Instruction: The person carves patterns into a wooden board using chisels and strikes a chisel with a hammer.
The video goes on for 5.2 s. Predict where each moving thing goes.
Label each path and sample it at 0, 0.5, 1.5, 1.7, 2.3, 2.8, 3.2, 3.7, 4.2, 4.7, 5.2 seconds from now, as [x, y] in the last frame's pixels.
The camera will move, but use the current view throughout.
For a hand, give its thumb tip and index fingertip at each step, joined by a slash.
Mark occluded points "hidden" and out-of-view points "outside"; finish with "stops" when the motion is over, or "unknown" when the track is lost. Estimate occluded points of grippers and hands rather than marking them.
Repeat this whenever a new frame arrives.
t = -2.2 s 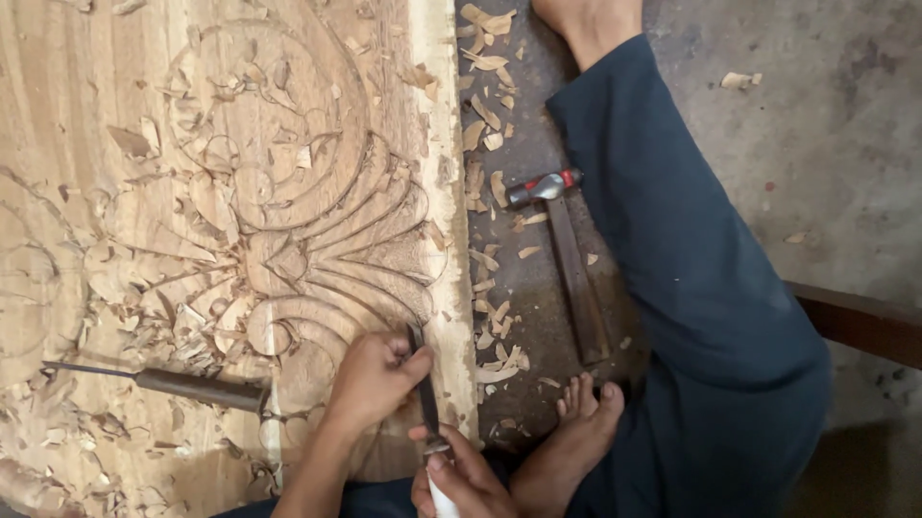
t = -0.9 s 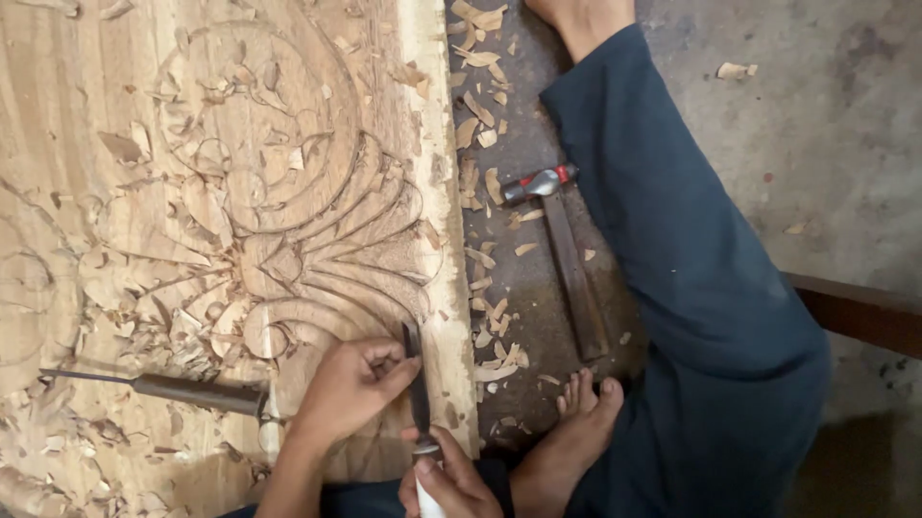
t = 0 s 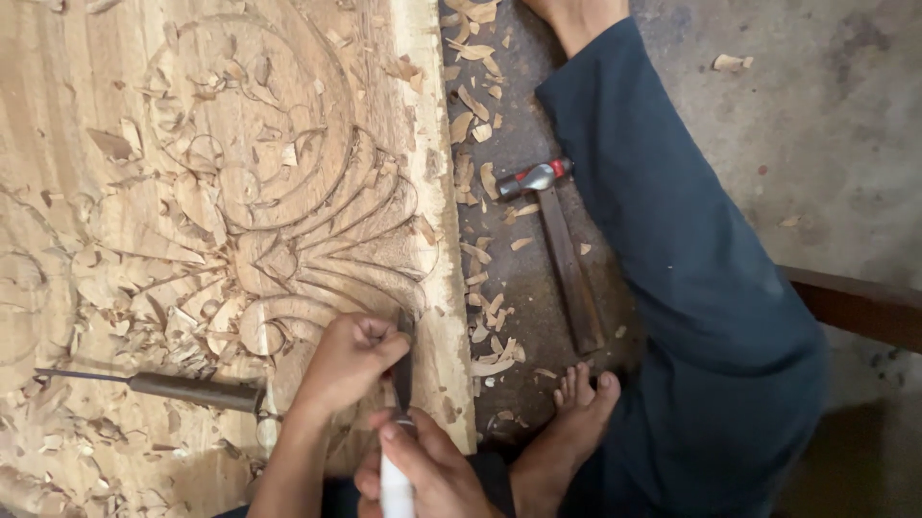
white-handled chisel: [401, 417] [367, 420] [442, 428] [445, 426] [382, 414] [436, 404] [437, 403] [376, 392] [451, 408] [451, 411] [434, 400]
left hand: [403, 341]/[397, 360] [360, 333]/[366, 349] [418, 353]/[413, 369] [417, 350]/[414, 367] [329, 340]/[334, 346] [399, 338]/[389, 361] [400, 338]/[395, 357] [304, 326]/[312, 342] [402, 352]/[400, 373] [400, 350]/[399, 368] [386, 338]/[385, 363]
right hand: [392, 434]/[373, 421] [341, 489]/[340, 456] [452, 437]/[421, 428] [454, 437]/[423, 428] [389, 448]/[359, 417] [477, 454]/[461, 406] unknown

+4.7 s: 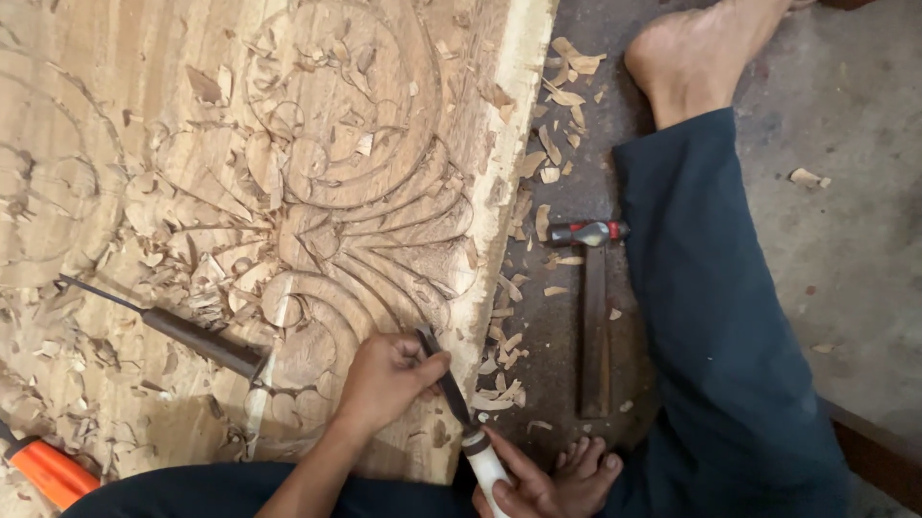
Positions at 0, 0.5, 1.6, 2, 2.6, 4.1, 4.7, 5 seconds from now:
white-handled chisel: [470, 432] [464, 417] [477, 418] [467, 408] [498, 366] [471, 394] [476, 386] [482, 385]
left hand: [446, 359]/[439, 376] [436, 344]/[428, 367] [444, 349]/[442, 366] [434, 337]/[434, 352] [424, 355]/[426, 326] [438, 346]/[434, 369] [445, 347]/[439, 368] [450, 344]/[446, 368]
right hand: [498, 486]/[491, 440] [483, 471]/[473, 415] [510, 469]/[492, 421] [497, 452]/[484, 401] [519, 435]/[523, 380] [507, 429]/[494, 390] [517, 431]/[502, 382] [525, 425]/[509, 384]

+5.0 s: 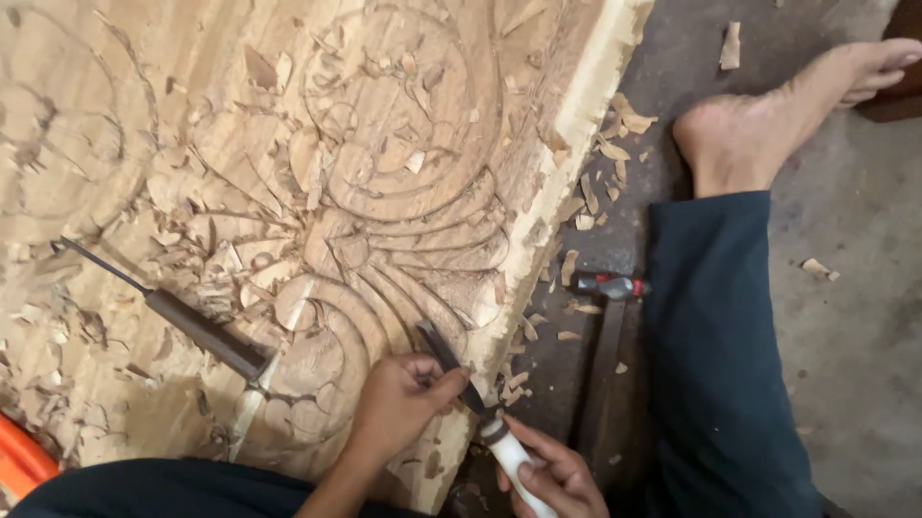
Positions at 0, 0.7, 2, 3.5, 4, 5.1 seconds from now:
white-handled chisel: [487, 422] [451, 404] [474, 396] [387, 370] [482, 387] [390, 372]
left hand: [466, 376]/[456, 400] [410, 350]/[407, 366] [439, 342]/[439, 362] [347, 319]/[356, 338] [448, 352]/[448, 365] [334, 334]/[344, 348]
right hand: [522, 467]/[507, 422] [483, 452]/[473, 406] [508, 439]/[495, 391] [424, 417]/[415, 375] [524, 428]/[505, 384] [436, 422]/[421, 373]

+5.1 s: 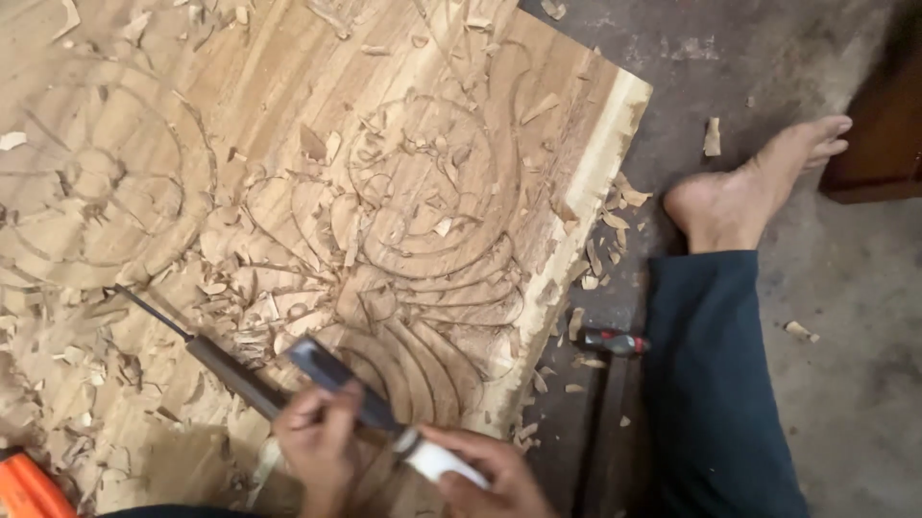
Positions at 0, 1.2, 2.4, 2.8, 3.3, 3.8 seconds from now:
white-handled chisel: [399, 435] [462, 431] [457, 415] [473, 431] [474, 415] [453, 404]
left hand: [349, 395]/[357, 410] [426, 388]/[431, 409] [419, 375]/[429, 391] [434, 402]/[446, 405] [441, 388]/[452, 407] [419, 387]/[438, 401]
right hand: [442, 487]/[426, 437] [501, 469]/[480, 426] [497, 452]/[478, 409] [516, 471]/[492, 425] [517, 448]/[490, 408] [492, 440]/[470, 393]

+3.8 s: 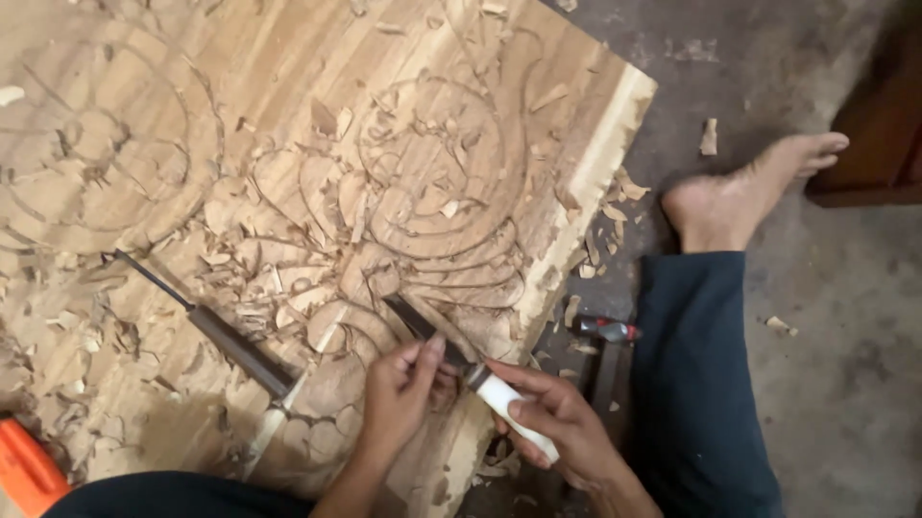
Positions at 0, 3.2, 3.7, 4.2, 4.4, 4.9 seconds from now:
white-handled chisel: [473, 374] [492, 265] [483, 297] [541, 410] [477, 482] [461, 513]
right hand: [510, 405]/[488, 365] [473, 324]/[488, 298] [470, 345]/[488, 315] [518, 456]/[536, 390] [477, 511]/[479, 464] outside/[447, 496]

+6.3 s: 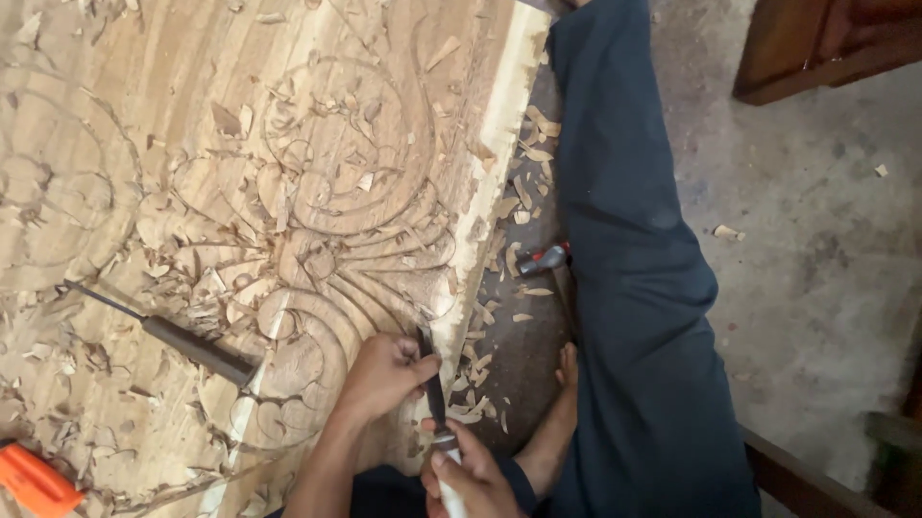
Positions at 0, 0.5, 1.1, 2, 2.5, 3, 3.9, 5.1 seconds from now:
white-handled chisel: [441, 429] [420, 359] [450, 433] [440, 429] [448, 432] [444, 425] [443, 433] [436, 445]
left hand: [435, 363]/[425, 377] [393, 316]/[394, 333] [444, 362]/[432, 375] [431, 356]/[421, 374] [433, 355]/[427, 373] [425, 350]/[422, 368] [435, 357]/[427, 373] [420, 354]/[420, 367]
right hand: [435, 460]/[425, 428] [425, 409]/[422, 383] [446, 463]/[432, 431] [436, 464]/[423, 432] [444, 458]/[429, 435] [433, 454]/[426, 432] [437, 459]/[423, 436] [430, 472]/[418, 437]

